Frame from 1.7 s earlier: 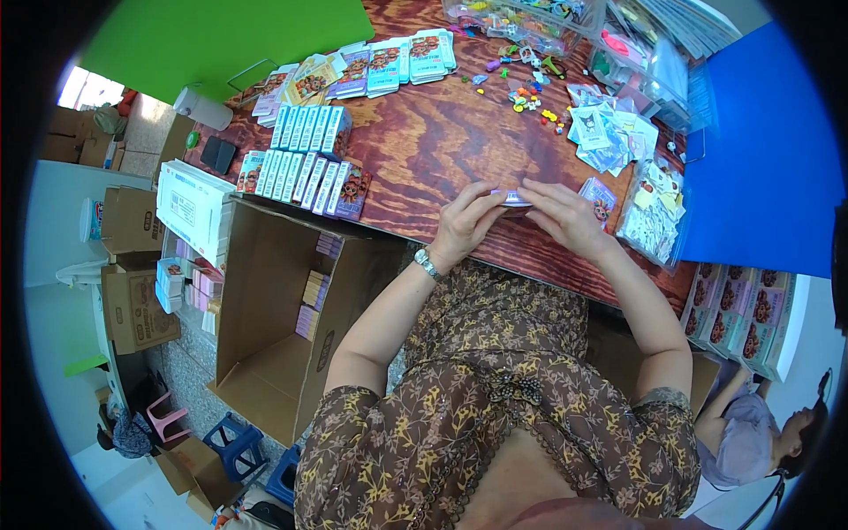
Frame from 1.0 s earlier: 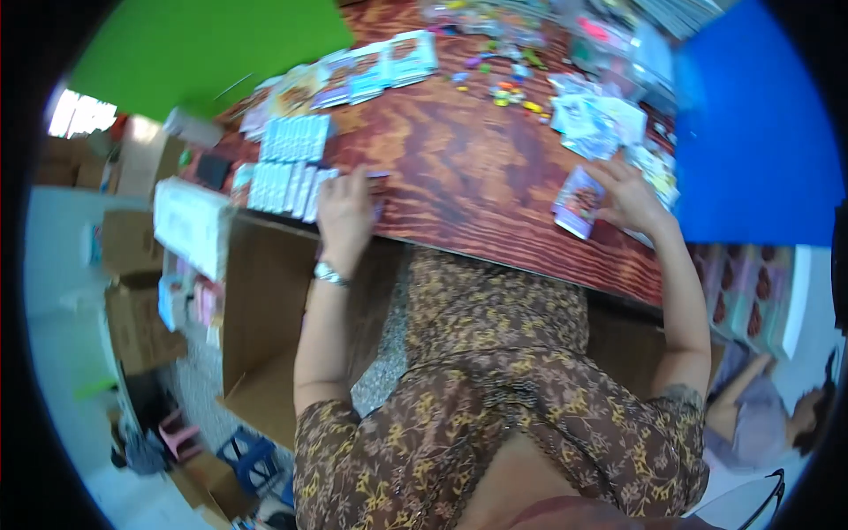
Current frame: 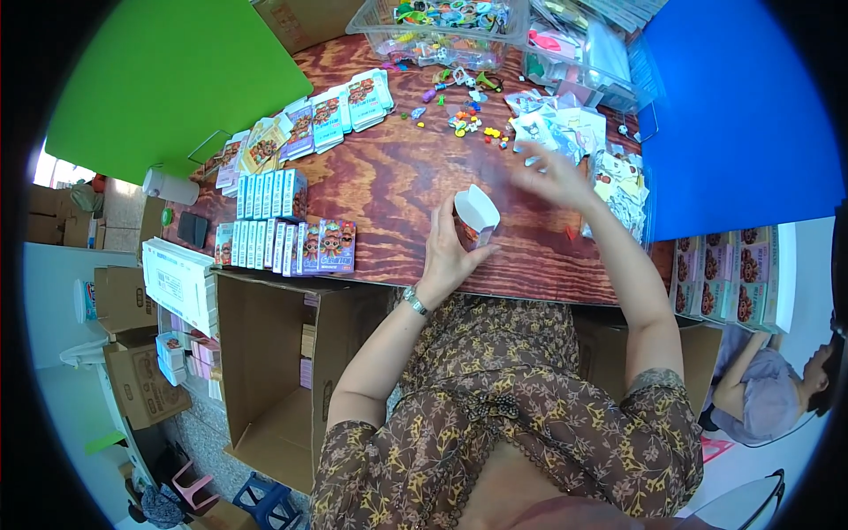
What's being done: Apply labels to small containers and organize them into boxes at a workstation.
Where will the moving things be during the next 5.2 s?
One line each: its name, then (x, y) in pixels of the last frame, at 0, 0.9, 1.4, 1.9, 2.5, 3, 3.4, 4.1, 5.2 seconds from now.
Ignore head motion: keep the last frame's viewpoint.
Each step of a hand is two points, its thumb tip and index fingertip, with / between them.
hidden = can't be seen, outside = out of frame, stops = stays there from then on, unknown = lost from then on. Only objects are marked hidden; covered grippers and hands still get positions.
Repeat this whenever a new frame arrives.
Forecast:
small purple doll-print box: (476, 220) (474, 216) (450, 208) stops
pale blue printed packet: (534, 131) (488, 209) (451, 202) hidden hidden hidden hidden hidden hidden
small purple trinket: (429, 95) (429, 95) (429, 95) (445, 90) (461, 86) (461, 190) (451, 197) hidden hidden
left hand: (496, 248)/(458, 193) (493, 230)/(454, 194) (470, 217)/(436, 189) (468, 225)/(429, 192) (469, 229)/(431, 195) (472, 214)/(433, 183) (473, 219)/(431, 184) (470, 221)/(431, 193) (474, 222)/(435, 193)
right hand: (518, 189)/(510, 153) (512, 202)/(504, 193) (469, 198)/(455, 184) (435, 106)/(424, 99) (459, 91)/(465, 79) (462, 200)/(436, 181) (458, 203)/(435, 182) (546, 160)/(540, 136) (613, 201)/(613, 201)

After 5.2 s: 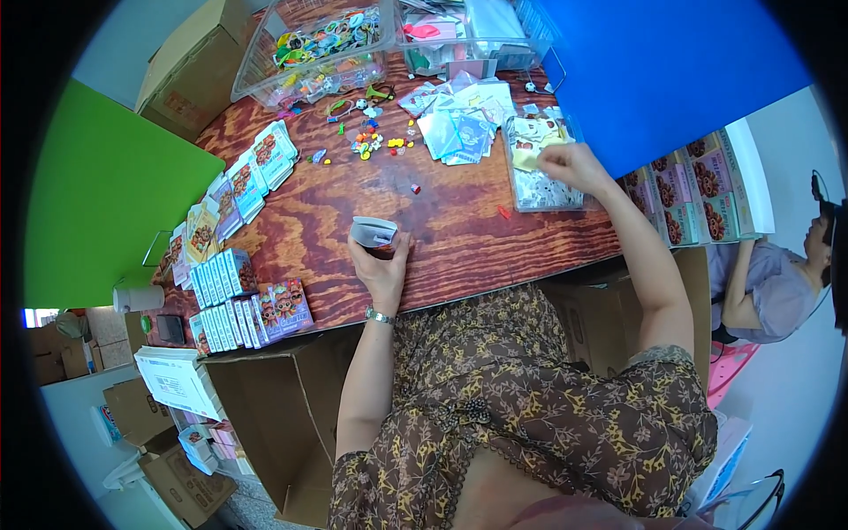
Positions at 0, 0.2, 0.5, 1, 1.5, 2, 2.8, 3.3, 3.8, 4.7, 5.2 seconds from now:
small purple doll-print box: (374, 235) (374, 234) (375, 233) (375, 234) (378, 230) (378, 229) (398, 231) (392, 233) (403, 241) (401, 250) (400, 252)
small yellow card: (526, 158) (527, 184) (531, 188) (528, 188) (544, 165) (544, 163) (389, 232) (389, 232) hidden hidden hidden
left hand: (407, 237)/(360, 224) (407, 237)/(360, 224) (408, 236)/(362, 225) (408, 237)/(361, 224) (408, 235)/(361, 223) (409, 234)/(363, 223) (420, 237)/(367, 225) (421, 240)/(358, 230) (397, 263)/(385, 245) stops
right hand: (541, 164)/(542, 163) (541, 196)/(541, 190) (531, 194)/(531, 186) (532, 197)/(531, 189) (541, 175)/(546, 172) (547, 163)/(555, 163) (410, 227)/(399, 216) (412, 244)/(402, 223) (426, 243)/(408, 234) (417, 248)/(405, 239) (418, 249)/(406, 245)

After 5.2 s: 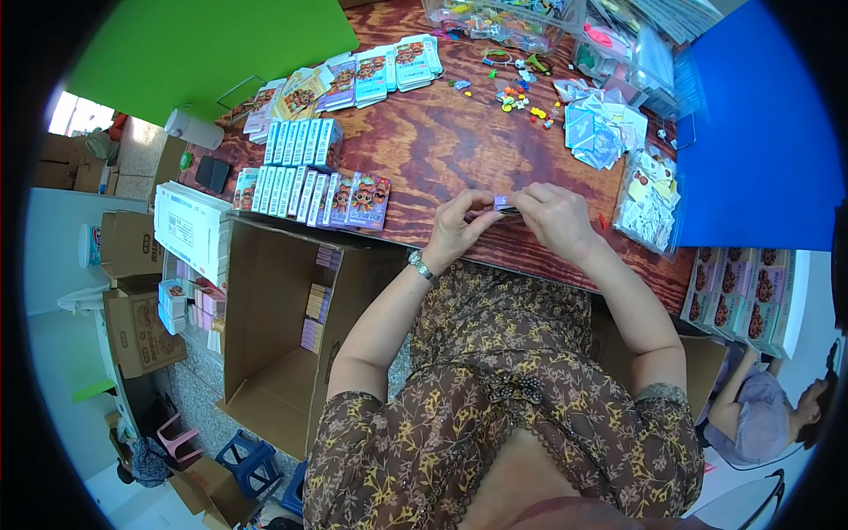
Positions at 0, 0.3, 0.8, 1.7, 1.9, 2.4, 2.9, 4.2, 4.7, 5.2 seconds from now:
small purple doll-print box: (368, 201) (368, 201) (368, 201) (368, 201) (368, 201) (368, 201) (368, 201) (350, 192) (329, 198) (329, 198)
small purple doll-print box: (506, 205) (504, 205) (512, 206) (502, 199) (497, 204) (411, 214) (390, 203) (369, 198) (345, 203) (345, 203)
small purple doll-print box: (342, 199) (342, 199) (342, 199) (342, 199) (342, 199) (342, 199) (342, 199) (334, 185) (314, 197) (314, 197)
left hand: (497, 214)/(491, 198) (497, 212)/(492, 195) (499, 214)/(502, 204) (495, 212)/(493, 198) (495, 217)/(492, 204) (409, 189)/(400, 178) (331, 198)/(302, 192) (356, 209)/(336, 176) (231, 73)/(235, 30) (176, 265)/(163, 198)
right hand: (524, 211)/(517, 202) (521, 221)/(516, 212) (537, 220)/(526, 195) (530, 205)/(522, 184) (529, 210)/(515, 196) (425, 227)/(419, 189) (407, 220)/(409, 186) (375, 224)/(376, 180) (412, 218)/(417, 175) (533, 183)/(512, 129)

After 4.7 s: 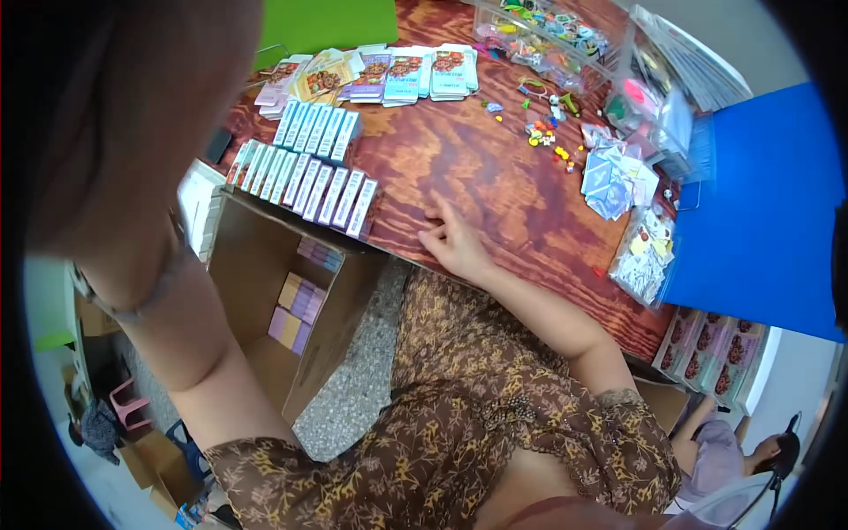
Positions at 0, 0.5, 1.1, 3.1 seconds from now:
left hand: (310, 37)/outside (275, 373)/(346, 342) unknown
right hand: (425, 232)/(436, 189) (594, 253)/(588, 197) (755, 418)/(762, 392) unknown

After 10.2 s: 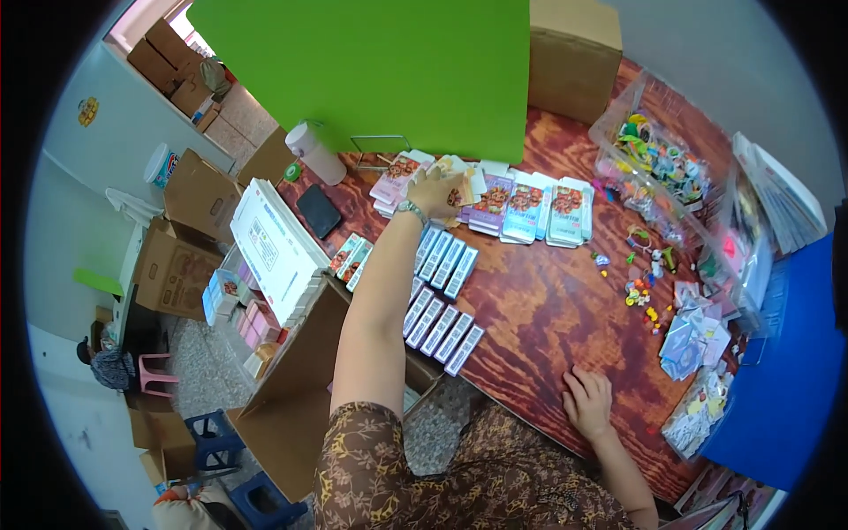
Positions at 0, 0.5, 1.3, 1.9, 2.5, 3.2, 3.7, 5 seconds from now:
stack of flat yellow cartons: (457, 188) (448, 187) (446, 187) (446, 187) (447, 185) (538, 262) (587, 335) (572, 365)
left hand: (455, 218)/(462, 181) (459, 198)/(436, 181) (459, 212)/(432, 187) (450, 213)/(433, 188) (457, 193)/(445, 168) (540, 266)/(553, 241) (580, 370)/(581, 333) (604, 429)/(616, 398)
right hand: (565, 396)/(567, 377) (568, 395)/(569, 377) (564, 397)/(567, 378) (563, 398)/(566, 380) (563, 395)/(566, 379) (594, 347)/(597, 328) (600, 341)/(606, 323) (608, 433)/(617, 425)

